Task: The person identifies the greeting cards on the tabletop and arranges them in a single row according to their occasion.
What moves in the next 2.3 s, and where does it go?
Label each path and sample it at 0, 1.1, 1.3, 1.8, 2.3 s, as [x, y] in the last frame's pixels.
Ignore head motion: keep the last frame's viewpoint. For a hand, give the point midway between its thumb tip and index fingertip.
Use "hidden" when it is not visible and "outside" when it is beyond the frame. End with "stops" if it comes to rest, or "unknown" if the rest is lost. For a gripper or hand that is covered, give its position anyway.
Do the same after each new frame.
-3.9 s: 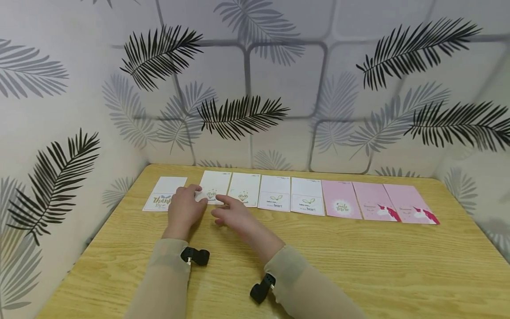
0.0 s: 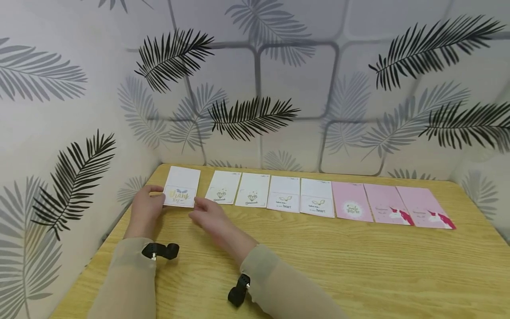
white thank-you card with gold lettering: [182, 186] [194, 181] stops
left hand: [171, 191] [186, 186] [186, 187] [186, 188] [190, 189]

